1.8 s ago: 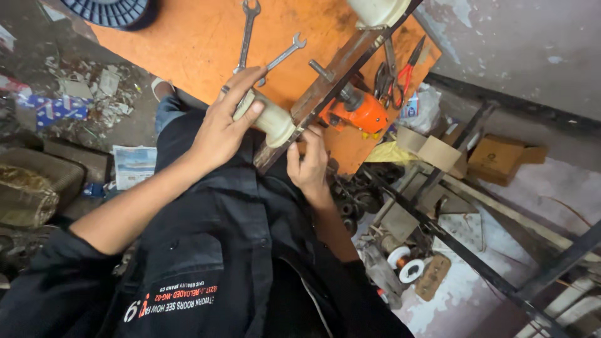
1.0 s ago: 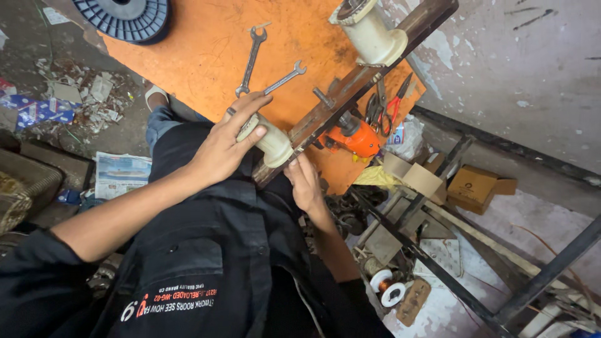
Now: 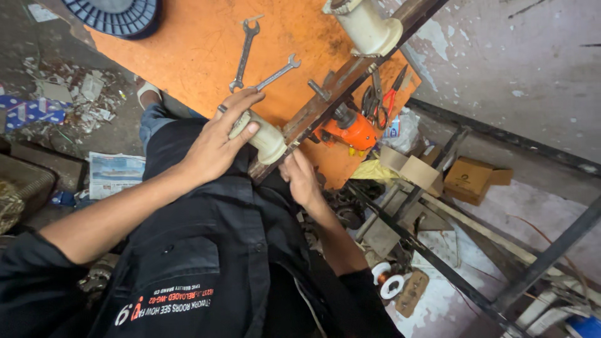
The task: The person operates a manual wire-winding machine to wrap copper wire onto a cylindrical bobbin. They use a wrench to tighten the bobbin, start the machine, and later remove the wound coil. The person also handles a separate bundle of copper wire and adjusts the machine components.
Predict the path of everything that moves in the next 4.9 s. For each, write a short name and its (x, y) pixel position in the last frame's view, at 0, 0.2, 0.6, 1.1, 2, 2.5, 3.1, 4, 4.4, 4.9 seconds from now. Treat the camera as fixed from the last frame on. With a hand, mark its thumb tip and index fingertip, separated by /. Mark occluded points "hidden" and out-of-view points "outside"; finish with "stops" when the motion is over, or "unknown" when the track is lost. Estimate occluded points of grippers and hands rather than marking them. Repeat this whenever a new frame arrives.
brown winding arm with large bobbin: (331, 94) (331, 95) (331, 92) (327, 92) (373, 118) (338, 100) (339, 88) (336, 80) (335, 76) (336, 86)
small cream bobbin: (262, 136) (263, 137) (262, 136) (261, 135) (290, 50) (273, 101) (268, 102) (271, 101) (269, 101) (269, 107)
shiny silver wrench: (274, 76) (274, 76) (274, 76) (274, 76) (274, 76) (274, 76) (274, 76) (282, 71) (283, 53) (237, 52)
dark gray wrench: (244, 55) (244, 55) (244, 55) (244, 55) (244, 55) (246, 54) (235, 42) (230, 29) stops
left hand: (257, 128)/(260, 97) (256, 127)/(260, 98) (256, 124)/(260, 96) (255, 122)/(259, 95) (248, 78)/(236, 56) (254, 76)/(237, 68) (235, 67)/(224, 56) (263, 75)/(259, 67) (269, 58)/(267, 53) (227, 62)/(226, 52)
right hand: (291, 152)/(279, 148) (293, 153)/(282, 151) (290, 155)/(285, 141) (287, 151)/(279, 148) (274, 117)/(307, 103) (269, 114)/(298, 93) (268, 114)/(293, 95) (273, 111)/(293, 93) (273, 111)/(293, 94) (274, 119)/(291, 101)

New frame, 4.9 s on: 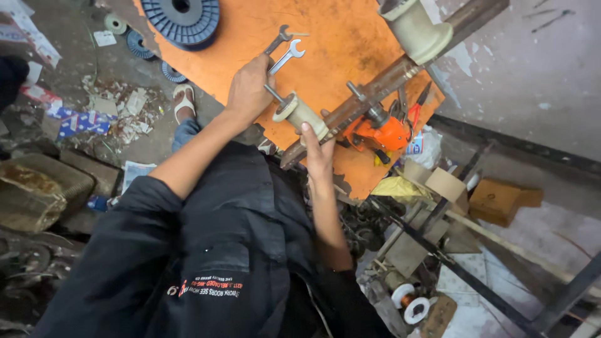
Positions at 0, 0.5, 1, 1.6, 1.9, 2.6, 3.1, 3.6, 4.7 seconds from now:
brown winding arm with large bobbin: (366, 98) (366, 98) (369, 97) (367, 95) (370, 97) (378, 82) (365, 95) (364, 90) (358, 99)
small cream bobbin: (302, 116) (302, 118) (308, 119) (305, 121) (308, 125) (307, 134) (306, 127) (303, 124) (292, 133)
shiny silver wrench: (280, 63) (277, 64) (262, 123) (273, 120) (280, 125) (284, 98) (285, 86) (256, 133) (262, 32)
left hand: (268, 75)/(268, 66) (263, 72)/(265, 65) (252, 129)/(261, 116) (273, 125)/(277, 109) (273, 166)/(282, 137) (359, 89)/(345, 89) (307, 30)/(290, 53) (236, 155)/(232, 146) outside/(242, 2)
right hand: (306, 126)/(322, 112) (306, 127)/(321, 112) (314, 125)/(332, 107) (320, 120)/(330, 110) (328, 121)/(328, 114) (327, 126)/(323, 122) (327, 120)/(321, 121) (323, 118)/(318, 118) (314, 130)/(311, 124)

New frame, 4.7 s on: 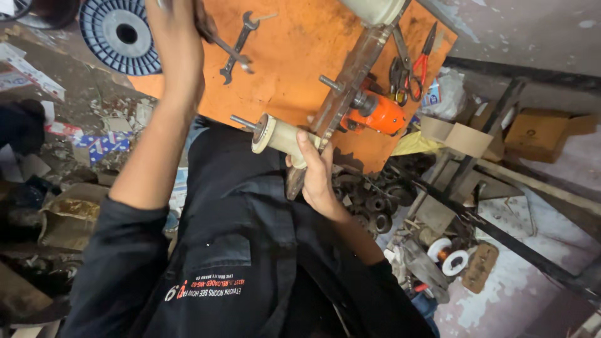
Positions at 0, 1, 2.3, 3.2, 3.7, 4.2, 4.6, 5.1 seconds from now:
shiny silver wrench: (221, 44) (228, 82) (228, 82) (228, 82) (228, 82) (228, 82) (228, 82) (235, 84)
left hand: outside/(193, 14) (286, 140)/(286, 105) (285, 138)/(278, 97) (285, 138)/(278, 97) (283, 138)/(279, 98) (284, 137)/(281, 99) (279, 139)/(271, 94) (227, 105)/(223, 86)
right hand: (303, 132)/(302, 122) (307, 139)/(312, 118) (326, 153)/(320, 144) (326, 155)/(321, 142) (324, 154)/(321, 140) (331, 148)/(312, 143) (329, 145)/(311, 132) (306, 126)/(310, 116)

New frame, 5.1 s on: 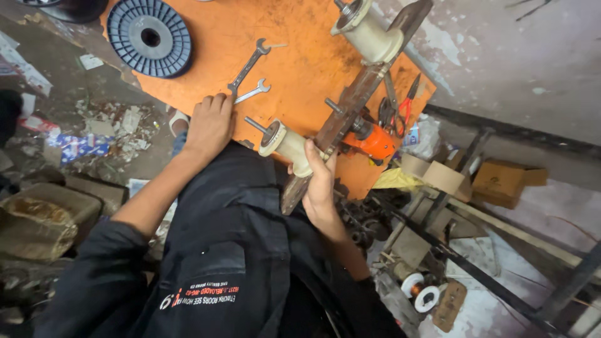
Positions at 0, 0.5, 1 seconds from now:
shiny silver wrench: (244, 97) (235, 99) (243, 162)
left hand: (231, 115)/(231, 97) (228, 111)/(230, 94) (243, 175)/(248, 145)

